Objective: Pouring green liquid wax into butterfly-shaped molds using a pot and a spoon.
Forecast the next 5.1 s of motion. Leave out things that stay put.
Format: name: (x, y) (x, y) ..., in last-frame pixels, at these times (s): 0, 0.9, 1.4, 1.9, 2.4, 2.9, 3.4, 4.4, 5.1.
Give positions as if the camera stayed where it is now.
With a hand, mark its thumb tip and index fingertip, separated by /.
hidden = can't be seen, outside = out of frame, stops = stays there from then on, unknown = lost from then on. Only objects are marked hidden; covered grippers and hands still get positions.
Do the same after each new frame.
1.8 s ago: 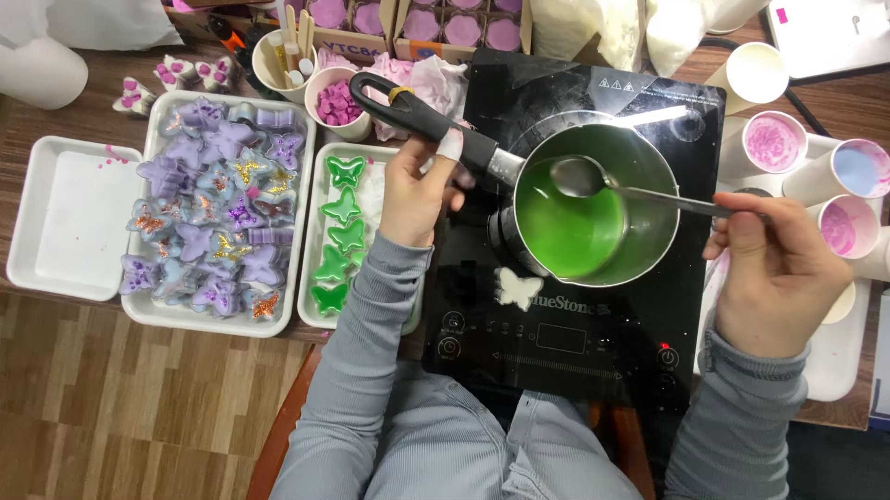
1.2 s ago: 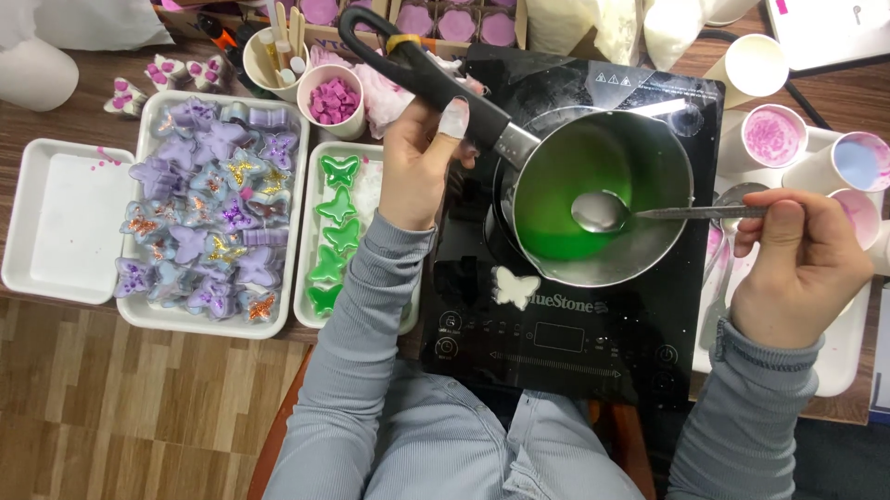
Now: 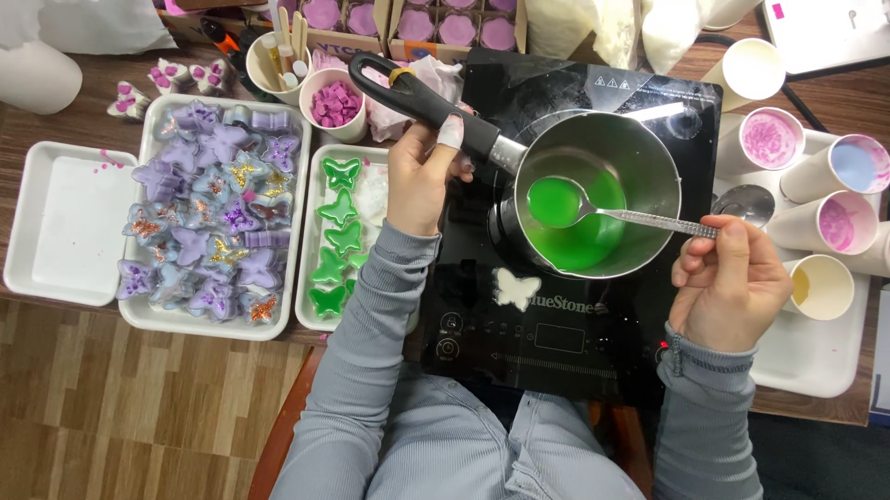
metal spoon with textured handle: (633, 217) (638, 218) (648, 224) (691, 203) (680, 211) (676, 210) (683, 228) (651, 210) (648, 216)
butterfly-shaped mold: (516, 289) (516, 289) (513, 305) (545, 243) (560, 217) (560, 215) (558, 214) (548, 211) (545, 209)
left hand: (454, 124)/(469, 114) (503, 323)/(506, 255) (500, 327)/(496, 277) (534, 274)/(524, 211) (558, 246)/(543, 186) (558, 240)/(542, 181) (555, 241)/(541, 182) (536, 241)/(517, 184) (532, 244)/(516, 184)
right hand: (738, 224)/(711, 229) (756, 227)/(728, 234) (772, 231)/(740, 237) (847, 218)/(809, 232) (839, 220)/(799, 236) (844, 230)/(801, 243) (857, 275)/(810, 274) (741, 209)/(718, 211) (764, 205)/(738, 217)

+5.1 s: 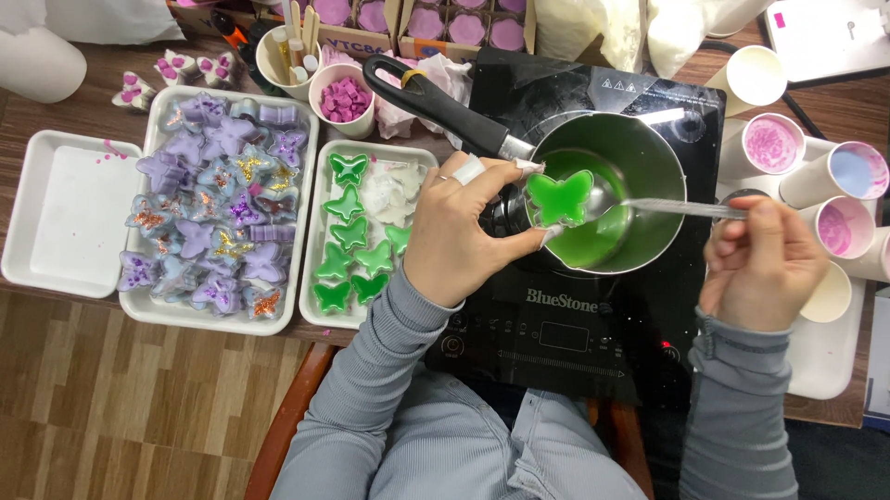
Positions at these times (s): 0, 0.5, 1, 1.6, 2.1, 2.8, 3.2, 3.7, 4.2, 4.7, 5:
metal spoon with textured handle: (661, 206) (710, 182) (689, 203) (703, 223) (682, 183) (630, 200) (656, 194) stops
butterfly-shaped mold: (559, 197) (561, 202) (562, 203) (563, 205) (564, 207) (550, 217) (535, 224) (475, 227) (404, 223) (362, 211) (360, 199)
left hand: (545, 232)/(532, 171) (550, 234)/(534, 177) (555, 230)/(541, 173) (556, 233)/(541, 174) (548, 242)/(537, 179) (535, 250)/(518, 191) (524, 260)/(504, 197) (470, 263)/(451, 202) (401, 257)/(377, 204) (362, 241)/(335, 194) (362, 234)/(332, 179)
right hand: (766, 202)/(740, 213) (863, 201)/(826, 214) (847, 246)/(810, 250) outside/(845, 272) (798, 200)/(769, 206) (696, 213)/(701, 206) (665, 219)/(697, 204) (495, 256)/(494, 190) (419, 250)/(408, 195) (371, 238)/(367, 186) (371, 226)/(370, 177)

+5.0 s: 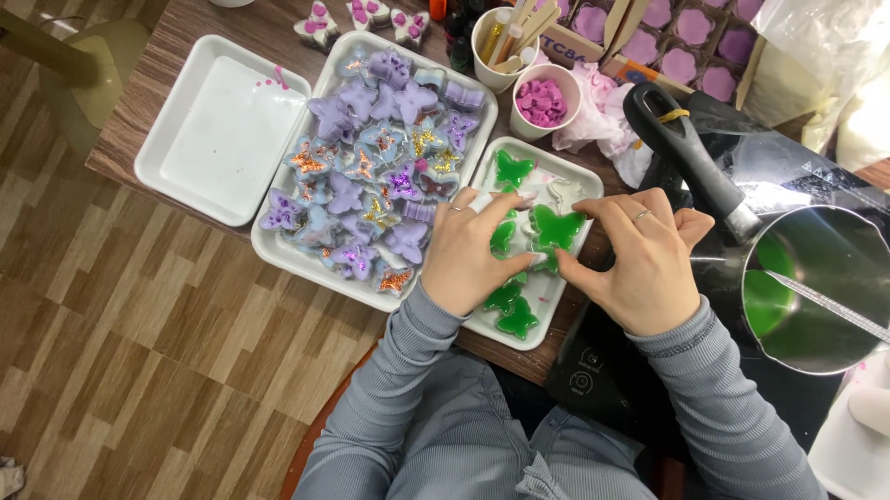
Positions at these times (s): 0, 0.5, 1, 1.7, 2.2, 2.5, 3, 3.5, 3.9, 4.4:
butterfly-shaped mold: (558, 228) (576, 208) (584, 204) (591, 200) (593, 201) (594, 200) (583, 199) (561, 206) (554, 213) (553, 212)
butterfly-shaped mold: hidden hidden hidden hidden hidden hidden (500, 201) (500, 196) (515, 202) (519, 202)
left hand: (534, 259)/(529, 197) (524, 235)/(523, 219) (529, 220)/(535, 216) (551, 234)/(531, 212) (556, 235)/(533, 212) (560, 239)/(532, 210) (512, 219)/(483, 191) (511, 221)/(481, 187) (524, 226)/(497, 197) (527, 227)/(502, 196)
right hand: (558, 258)/(581, 211) (576, 235)/(604, 194) (578, 232)/(610, 191) (585, 228)/(615, 193) (586, 230)/(619, 193) (586, 228)/(616, 193) (578, 229)/(608, 194) (556, 235)/(583, 201) (550, 241)/(573, 206) (550, 239)/(572, 205)

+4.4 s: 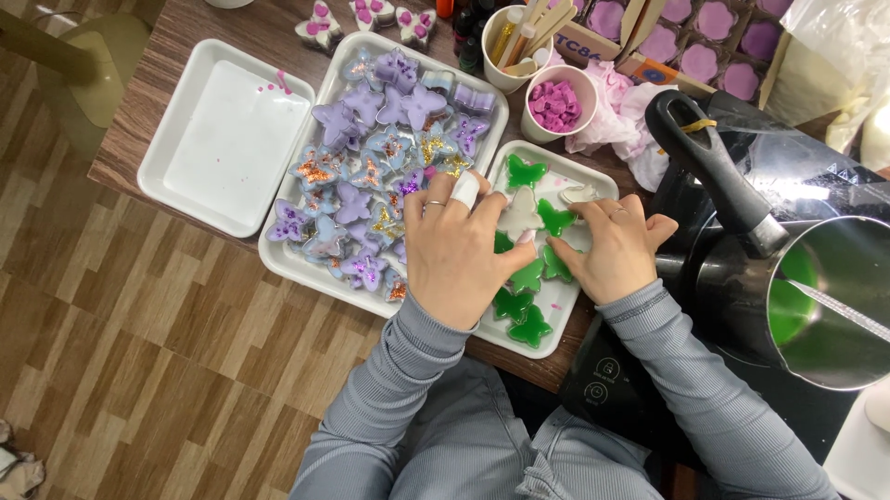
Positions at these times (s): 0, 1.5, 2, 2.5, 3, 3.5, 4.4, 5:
steel saucepan with black handle: (836, 301) (836, 301) (836, 301) (836, 301) (836, 301) (836, 301) (802, 282) (846, 310)
metal spoon with textured handle: (830, 303) (830, 303) (830, 303) (830, 303) (830, 303) (830, 303) (803, 287) (848, 321)
butterfly-shaped mold: (520, 214) (527, 225) (541, 239) (590, 281) (677, 339) (696, 353) (695, 345) (695, 345)
left hand: (528, 239)/(503, 207) (536, 248)/(509, 213) (546, 257)/(524, 223) (583, 306)/(571, 260) (647, 355)/(668, 316) (660, 362)/(685, 321) (714, 169)/(706, 160) (793, 170)/(791, 144)
right hand: (552, 244)/(575, 210) (547, 244)/(566, 208) (549, 271)/(560, 194) (591, 303)/(600, 249) (657, 357)/(683, 311) (680, 378)/(710, 332) outside outside

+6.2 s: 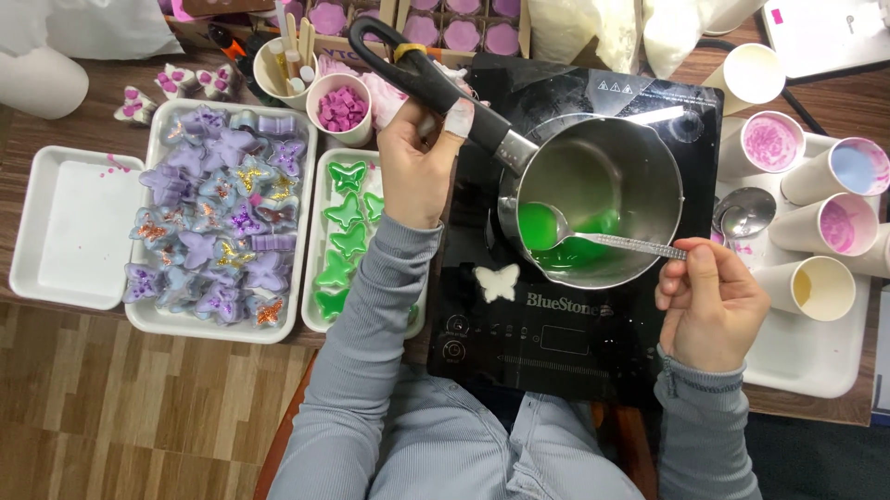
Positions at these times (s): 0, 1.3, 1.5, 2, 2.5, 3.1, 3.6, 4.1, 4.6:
metal spoon with textured handle: (612, 240) (634, 231) (634, 229) (639, 229) (646, 219) (696, 210) (684, 216) stops
butterfly-shaped mold: (496, 282) (496, 282) (500, 294) (511, 303) (551, 268) (582, 236) (588, 225) stops
left hand: (465, 108)/(464, 91) (499, 333)/(491, 271) (495, 319)/(493, 274) (495, 326)/(493, 269) (536, 295)/(517, 211) (558, 264)/(538, 178) (568, 250)/(538, 154) stops
right hand: (702, 248)/(683, 247) (738, 246)/(718, 249) (739, 246)/(717, 249) (750, 247)/(731, 244) (762, 237)/(738, 232) (843, 236)/(807, 238) (829, 236)/(794, 241) (831, 238)/(795, 243) (834, 249)/(800, 259)

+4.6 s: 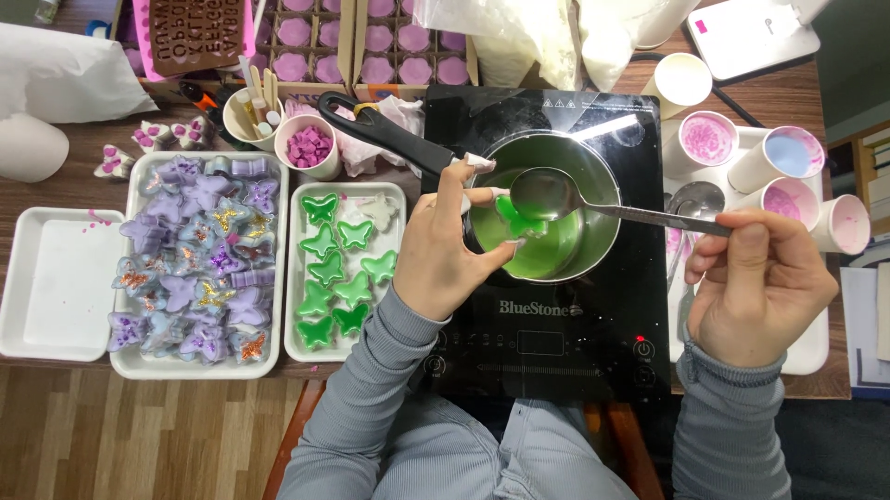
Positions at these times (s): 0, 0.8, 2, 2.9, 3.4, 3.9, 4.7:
metal spoon with textured handle: (620, 212) (633, 212) (587, 215) (520, 210) stops
butterfly-shaped mold: (520, 218) (517, 220) (502, 232) (494, 242) (466, 255) (428, 260) (360, 253)
left hand: (514, 245)/(480, 161) (511, 248)/(474, 168) (493, 263)/(451, 189) (486, 275)/(446, 196) (461, 287)/(416, 210) (423, 290)/(377, 220) (365, 284)/(319, 220)
right hand: (743, 224)/(720, 236) (778, 233)/(747, 239) (646, 214)/(640, 207) (534, 279)/(549, 227) (486, 284)/(490, 223) (449, 286)/(448, 236) (374, 276)/(365, 234)

